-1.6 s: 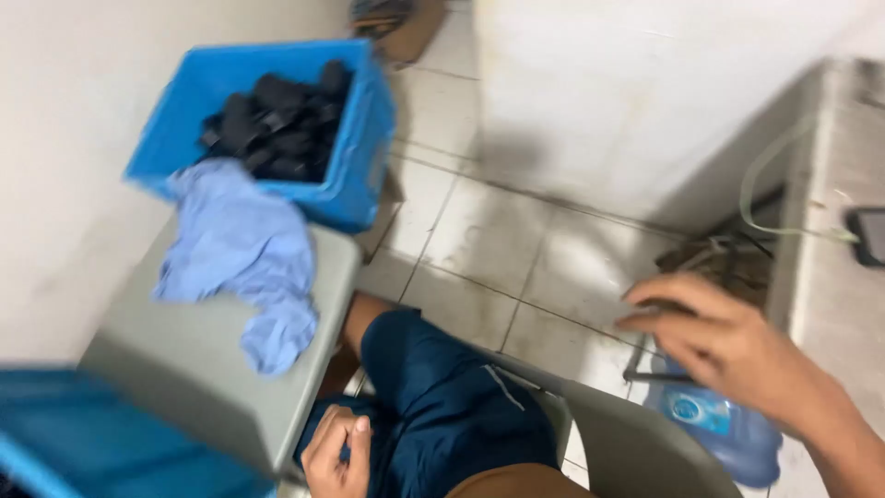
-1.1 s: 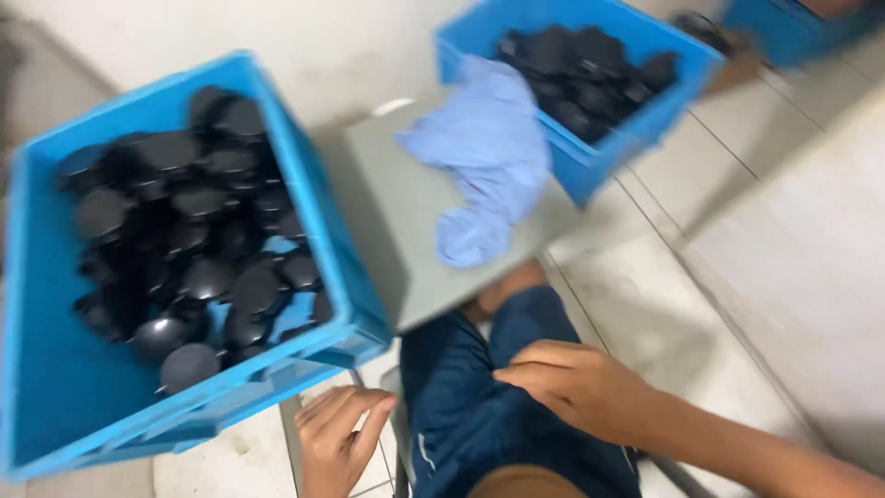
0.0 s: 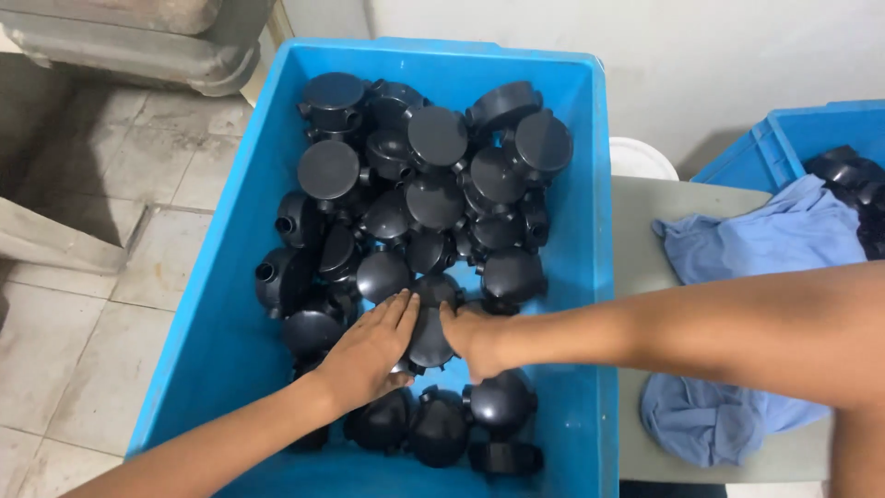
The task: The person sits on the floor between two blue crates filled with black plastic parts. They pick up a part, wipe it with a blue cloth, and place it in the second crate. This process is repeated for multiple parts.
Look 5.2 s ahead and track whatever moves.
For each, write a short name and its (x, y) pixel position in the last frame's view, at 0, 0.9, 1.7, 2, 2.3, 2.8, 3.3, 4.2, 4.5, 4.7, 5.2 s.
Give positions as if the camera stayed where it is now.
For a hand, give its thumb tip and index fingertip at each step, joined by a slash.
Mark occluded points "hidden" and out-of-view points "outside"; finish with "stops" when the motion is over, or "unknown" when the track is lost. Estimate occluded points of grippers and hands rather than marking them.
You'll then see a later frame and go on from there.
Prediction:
round black plastic part: (430, 336) (466, 350) outside (762, 470) (722, 417) (676, 388) (704, 367) (702, 368) (695, 368) (696, 367) (690, 372)
light blue cloth: (761, 270) (761, 270) (761, 270) (761, 270) (780, 290) (779, 291) (770, 281) (770, 286) (766, 286) (765, 284) (779, 290)
left hand: (405, 382)/(416, 300) (492, 407)/(468, 287) outside outside/(849, 489) (742, 462)/(697, 366) (705, 419)/(681, 340) (705, 391)/(673, 326) (701, 391)/(680, 338) (700, 388)/(681, 340) (701, 391)/(678, 339) (702, 404)/(682, 337)
right hand: (481, 386)/(447, 306) (491, 365)/(479, 304) outside (706, 455)/(722, 399) (740, 409)/(729, 398) (683, 389)/(677, 365) (763, 384)/(759, 364) (717, 381)/(723, 370) (708, 379)/(711, 370) (718, 371)/(717, 362) (732, 370)/(725, 353)

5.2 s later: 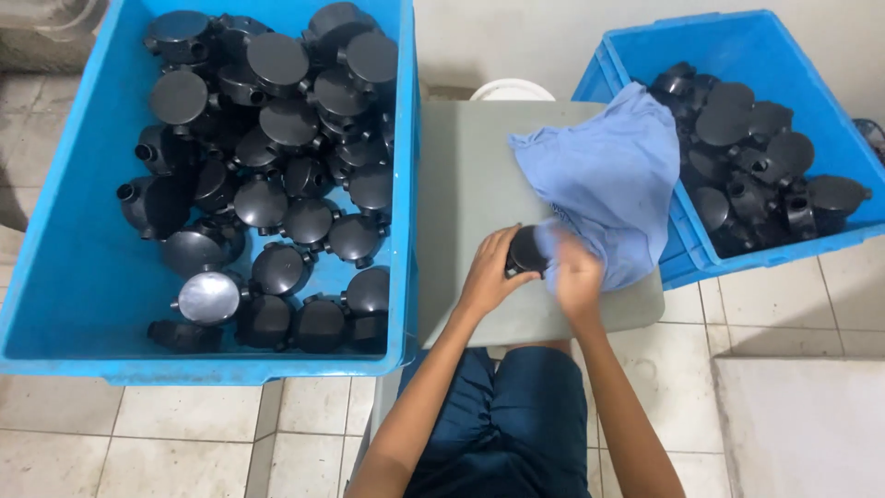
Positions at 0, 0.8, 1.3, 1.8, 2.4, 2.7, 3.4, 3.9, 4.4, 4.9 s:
round black plastic part: (527, 250) (512, 254) (511, 256) (508, 260) (524, 250) (521, 259) (512, 267) (512, 269) (525, 261) (524, 262)
left hand: (538, 275)/(520, 224) (524, 278)/(502, 217) (526, 278)/(500, 217) (528, 282)/(497, 219) (538, 278)/(517, 219) (532, 270)/(525, 232) (522, 274)/(534, 234) (525, 275)/(535, 236) (540, 295)/(519, 222) (531, 292)/(524, 235)
right hand: (561, 245)/(556, 233) (493, 274)/(524, 222) (487, 278)/(515, 225) (483, 289)/(513, 229) (536, 246)/(546, 223) (551, 262)/(547, 247) (512, 278)/(518, 249) (518, 276)/(522, 246) (522, 287)/(525, 271) (504, 288)/(509, 271)

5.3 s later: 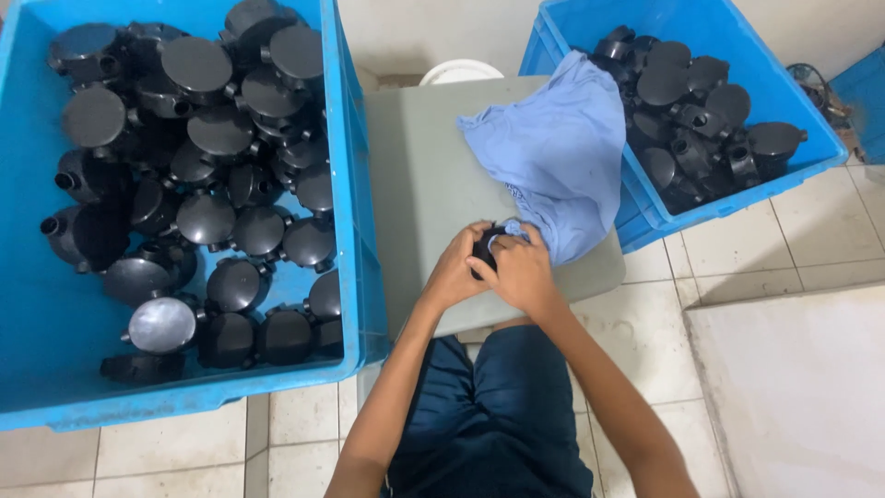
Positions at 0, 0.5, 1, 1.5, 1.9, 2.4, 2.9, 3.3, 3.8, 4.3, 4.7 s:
left hand: (504, 282)/(486, 241) (499, 276)/(486, 219) (497, 278)/(476, 211) stops
right hand: (470, 261)/(491, 251) (483, 263)/(504, 264) (480, 270)/(504, 278) (493, 256)/(490, 246) (478, 292)/(483, 249) (486, 274)/(484, 271) (467, 278)/(477, 254) (484, 281)/(508, 263) (478, 286)/(502, 271) (489, 285)/(502, 272) (471, 274)/(473, 262)

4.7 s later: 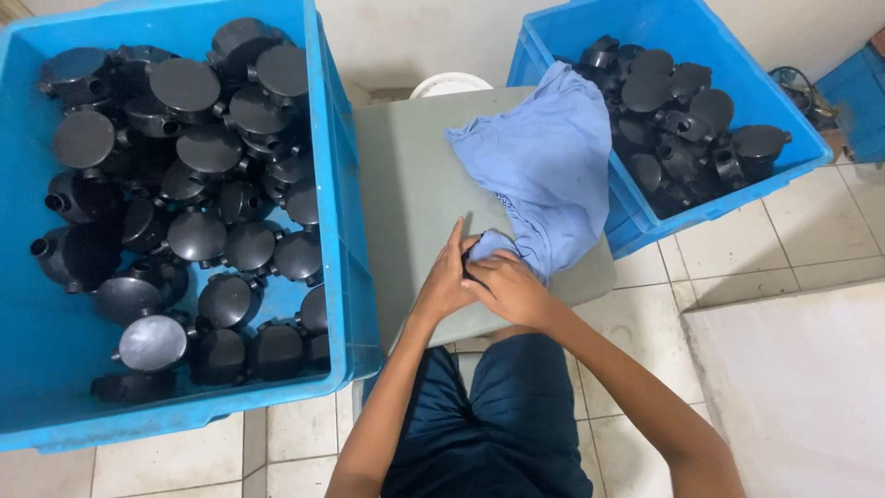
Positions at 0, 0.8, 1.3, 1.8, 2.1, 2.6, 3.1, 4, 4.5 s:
round black plastic part: (473, 259) (477, 261) (467, 236) (463, 246) (463, 240) (468, 238) (448, 233) stops
left hand: (491, 290)/(459, 219) (495, 288)/(456, 215) (467, 254)/(450, 213) (465, 257)/(457, 218) (474, 263)/(447, 218) (486, 269)/(450, 215) (481, 259)/(432, 226) (466, 249)/(429, 231) (463, 254)/(423, 224)
right hand: (461, 285)/(464, 273) (506, 281)/(494, 265) (539, 258)/(537, 250) (460, 277)/(473, 228) (465, 253)/(486, 214) (491, 239)/(492, 218) (480, 245)/(474, 231) (472, 251)/(469, 247) (468, 257)/(464, 248)

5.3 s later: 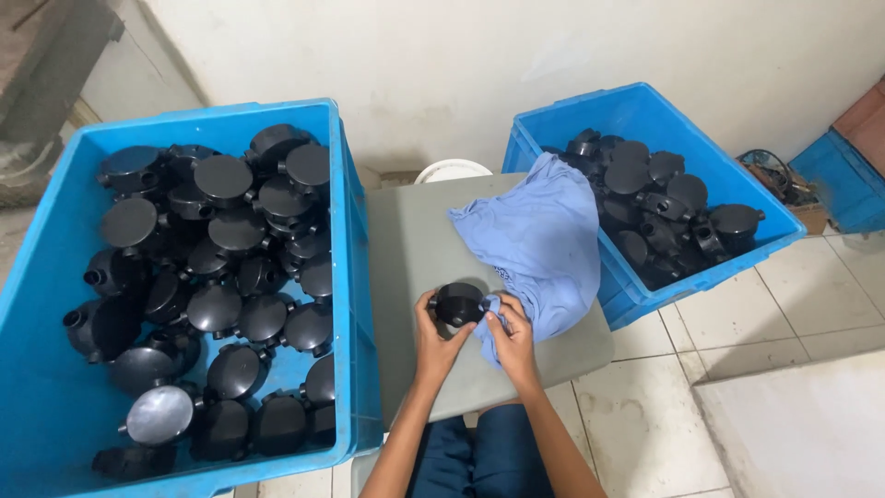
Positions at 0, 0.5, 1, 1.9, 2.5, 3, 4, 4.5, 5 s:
left hand: (476, 321)/(434, 288) (463, 320)/(436, 293) (448, 314)/(433, 306) (475, 327)/(445, 292) (461, 314)/(435, 291) (459, 317)/(435, 293) (463, 322)/(431, 294) (472, 326)/(438, 295) (479, 329)/(444, 292)
right hand: (491, 313)/(484, 312) (485, 317)/(481, 309) (498, 312)/(489, 306) (497, 314)/(494, 306) (493, 312)/(486, 302) (490, 314)/(489, 305) (492, 315)/(476, 316) (499, 311)/(485, 314) (501, 315)/(508, 293)

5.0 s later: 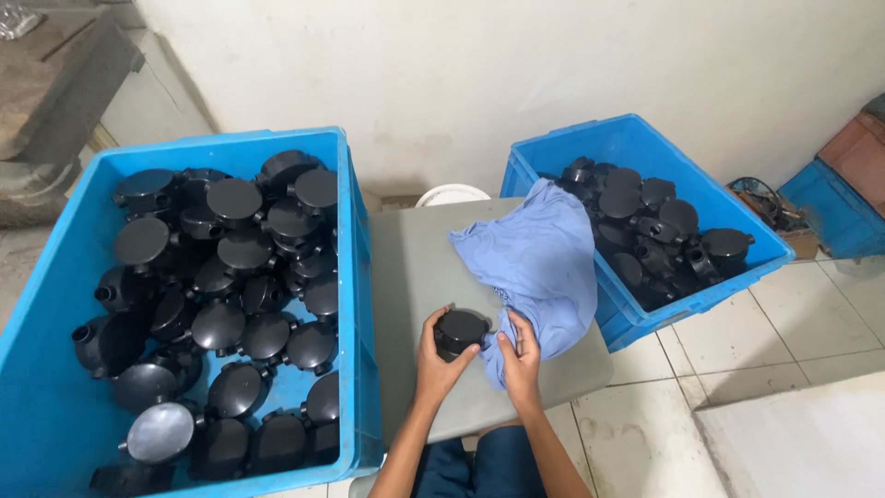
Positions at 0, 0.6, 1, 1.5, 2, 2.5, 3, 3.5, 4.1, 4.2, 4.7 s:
round black plastic part: (460, 332) (463, 335) (460, 340) (466, 338) (468, 339) (473, 336) (472, 331) (472, 334) (467, 335) (468, 335) (482, 341)
left hand: (479, 348)/(445, 311) (483, 353)/(456, 328) (477, 347)/(464, 324) (473, 356)/(459, 314) (478, 365)/(458, 312) (483, 358)/(467, 316) (479, 352)/(459, 315) (482, 354)/(461, 320) (489, 356)/(458, 322) (490, 359)/(459, 323) (498, 381)/(470, 331)
right hand: (501, 335)/(508, 313) (471, 349)/(460, 338) (463, 360)/(460, 329) (470, 362)/(460, 340) (480, 363)/(470, 339) (494, 343)/(485, 325) (475, 355)/(465, 340) (467, 367)/(460, 343) (485, 347)/(488, 317) (488, 347)/(493, 317) (493, 347)/(500, 326)

